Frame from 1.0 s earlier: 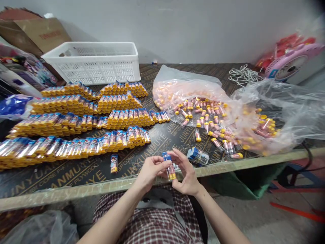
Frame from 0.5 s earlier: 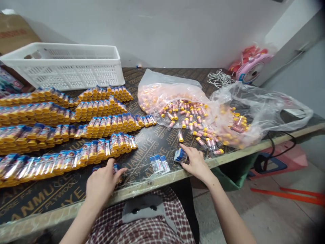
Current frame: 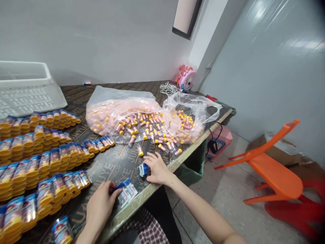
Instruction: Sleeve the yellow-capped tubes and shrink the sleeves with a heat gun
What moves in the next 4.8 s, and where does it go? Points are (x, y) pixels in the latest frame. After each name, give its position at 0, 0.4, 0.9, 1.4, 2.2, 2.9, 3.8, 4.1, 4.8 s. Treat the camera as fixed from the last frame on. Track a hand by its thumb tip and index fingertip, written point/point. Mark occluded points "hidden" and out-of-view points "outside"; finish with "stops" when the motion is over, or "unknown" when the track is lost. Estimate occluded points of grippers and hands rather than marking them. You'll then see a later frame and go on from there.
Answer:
bundle of blue sleeves: (145, 170) (189, 123) (188, 131) stops
yellow-capped tube: hidden hidden (153, 156) (126, 178) (93, 211) (86, 216) (88, 225) (87, 225) (60, 226)
blue printed sleeve: hidden hidden hidden (104, 185) (104, 188) (102, 196) (110, 203) (110, 204) hidden
left hand: (119, 187)/(116, 190) (121, 188)/(120, 191) (121, 189)/(118, 193) (110, 184)/(107, 182) (94, 186)/(100, 191) (99, 189)/(102, 186) (113, 203)/(116, 201) (113, 203)/(115, 202) (86, 208)/(75, 204)
right hand: (147, 178)/(142, 166) (186, 127)/(191, 119) (154, 151)/(154, 144) (141, 176)/(138, 172) (129, 203)/(116, 197) (126, 206)/(112, 202) (125, 219)/(114, 186) (124, 220)/(114, 186) (123, 188)/(119, 167)

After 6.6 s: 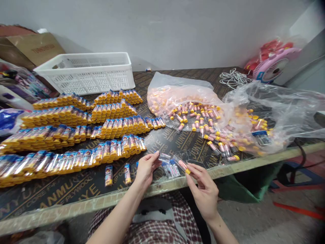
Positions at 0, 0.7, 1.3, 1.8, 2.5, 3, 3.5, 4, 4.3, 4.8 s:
sleeved yellow-capped tube: (109, 175) (109, 175) (109, 175) (109, 175) (114, 178) (90, 181) (81, 186) stops
sleeved yellow-capped tube: (127, 173) (127, 173) (127, 173) (127, 173) (127, 173) (96, 179) (89, 183) stops
yellow-capped tube: (138, 166) (138, 166) (138, 166) (138, 166) (130, 173) (102, 178) (99, 180) (96, 181) stops
yellow-capped tube: (182, 165) (171, 171) (174, 174) (156, 169) (139, 171) (108, 177) (105, 178) (103, 179) stops
yellow-capped tube: hidden hidden hidden hidden hidden hidden hidden hidden (184, 139) (175, 152)
blue printed sleeve: (164, 157) (168, 164) (173, 170) hidden hidden hidden hidden hidden hidden hidden
left hand: (160, 153)/(159, 157) (171, 163)/(169, 160) (178, 171)/(173, 172) (166, 166)/(159, 160) (116, 175)/(113, 177) (91, 176)/(87, 181) unknown
right hand: (189, 177)/(187, 167) (179, 180)/(178, 161) (179, 187)/(179, 158) (170, 179)/(173, 154) (139, 173)/(136, 164) (108, 181)/(102, 175) (197, 141)/(202, 135) (200, 133)/(205, 130) (192, 148)/(193, 141) (177, 153)/(171, 143)

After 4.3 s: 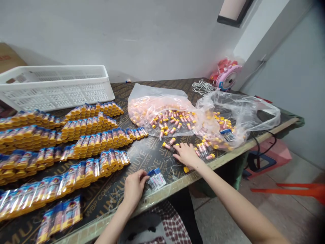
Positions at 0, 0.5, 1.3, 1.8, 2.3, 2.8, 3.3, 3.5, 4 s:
yellow-capped tube: (167, 146) (159, 160) (148, 181) (144, 192) (145, 194) (134, 191) (106, 199) (95, 202) (95, 202)
yellow-capped tube: hidden hidden (161, 142) (161, 142) (161, 142) (161, 142) (164, 138) (160, 149) (164, 171)
blue printed sleeve: hidden (142, 172) (138, 174) (143, 185) (144, 188) hidden hidden hidden hidden
left hand: (147, 176)/(147, 178) (146, 174)/(141, 172) (132, 169)/(135, 174) (144, 184)/(147, 186) (147, 188)/(149, 189) (136, 185)/(133, 186) (124, 182)/(120, 185) (149, 178)/(146, 176) (147, 178)/(146, 179)
right hand: (174, 154)/(175, 147) (161, 161)/(154, 152) (156, 187)/(151, 180) (153, 199)/(147, 173) (153, 205)/(147, 174) (148, 194)/(147, 163) (165, 143)/(160, 142) (160, 151)/(157, 148) (165, 171)/(164, 168)

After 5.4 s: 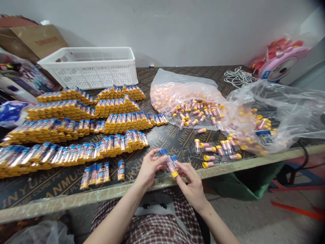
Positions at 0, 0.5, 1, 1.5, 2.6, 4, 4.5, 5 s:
yellow-capped tube: (172, 167) (174, 172) (171, 172) (129, 164) (128, 170) stops
yellow-capped tube: (197, 146) (197, 146) (197, 146) (198, 144) (187, 160) (171, 166) (172, 171) (174, 173)
blue printed sleeve: (167, 158) (172, 167) (169, 167) hidden hidden hidden hidden hidden
blue printed sleeve: hidden hidden hidden hidden (167, 162) (162, 157) (170, 165) (173, 168)
left hand: (168, 157)/(165, 152) (176, 167)/(176, 169) (171, 165)/(167, 167) (139, 161)/(133, 159) (164, 161)/(163, 161) (158, 149)/(157, 154) (173, 164)/(172, 165) (177, 169)/(173, 170)
right hand: (179, 175)/(175, 163) (178, 183)/(179, 156) (175, 182)/(179, 153) (194, 142)/(197, 136) (188, 163)/(185, 158) (180, 179)/(175, 168) (178, 179)/(179, 156) (178, 185)/(179, 157)

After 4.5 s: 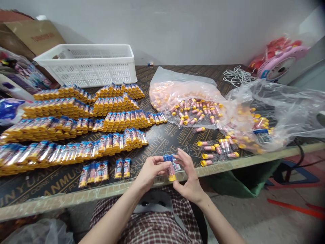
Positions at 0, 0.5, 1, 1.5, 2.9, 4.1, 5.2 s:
yellow-capped tube: (171, 169) (173, 171) (162, 167) hidden (133, 166) stops
yellow-capped tube: (203, 144) (203, 144) (203, 144) (203, 144) (196, 147) (175, 165) (172, 170)
blue printed sleeve: hidden hidden hidden hidden (163, 157) (165, 154) (171, 164)
left hand: (172, 162)/(171, 163) (175, 167)/(171, 168) (166, 163)/(160, 160) (152, 157)/(148, 156) (164, 158)/(162, 157) (161, 148)/(160, 153) (175, 165)/(176, 170)
right hand: (176, 177)/(178, 154) (177, 183)/(177, 155) (174, 177)/(181, 149) (207, 142)/(204, 139) (192, 150)/(190, 141) (179, 171)/(180, 168) (177, 180)/(176, 152)

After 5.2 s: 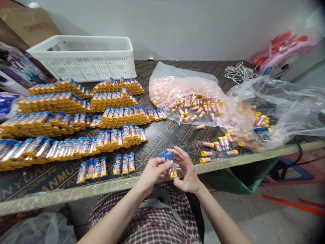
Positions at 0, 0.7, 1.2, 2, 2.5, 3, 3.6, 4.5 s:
yellow-capped tube: (171, 167) (162, 163) (138, 156) (137, 159) stops
yellow-capped tube: (209, 144) (209, 144) (206, 144) (195, 152) (188, 155) (182, 158) (181, 156) (173, 165)
blue printed sleeve: hidden hidden hidden (168, 156) (160, 147) (165, 150) (162, 149) (170, 158)
left hand: (174, 162)/(175, 167) (165, 158)/(160, 164) (144, 154)/(135, 158) (165, 157)/(165, 157) (165, 149)/(161, 147) (160, 144)/(160, 150) (157, 144)/(157, 150) (174, 159)/(173, 160)
right hand: (176, 177)/(175, 149) (174, 172)/(182, 144) (202, 146)/(201, 139) (191, 153)/(193, 149) (191, 164)/(191, 155) (186, 167)/(185, 160) (185, 165)/(184, 158) (178, 172)/(179, 150)

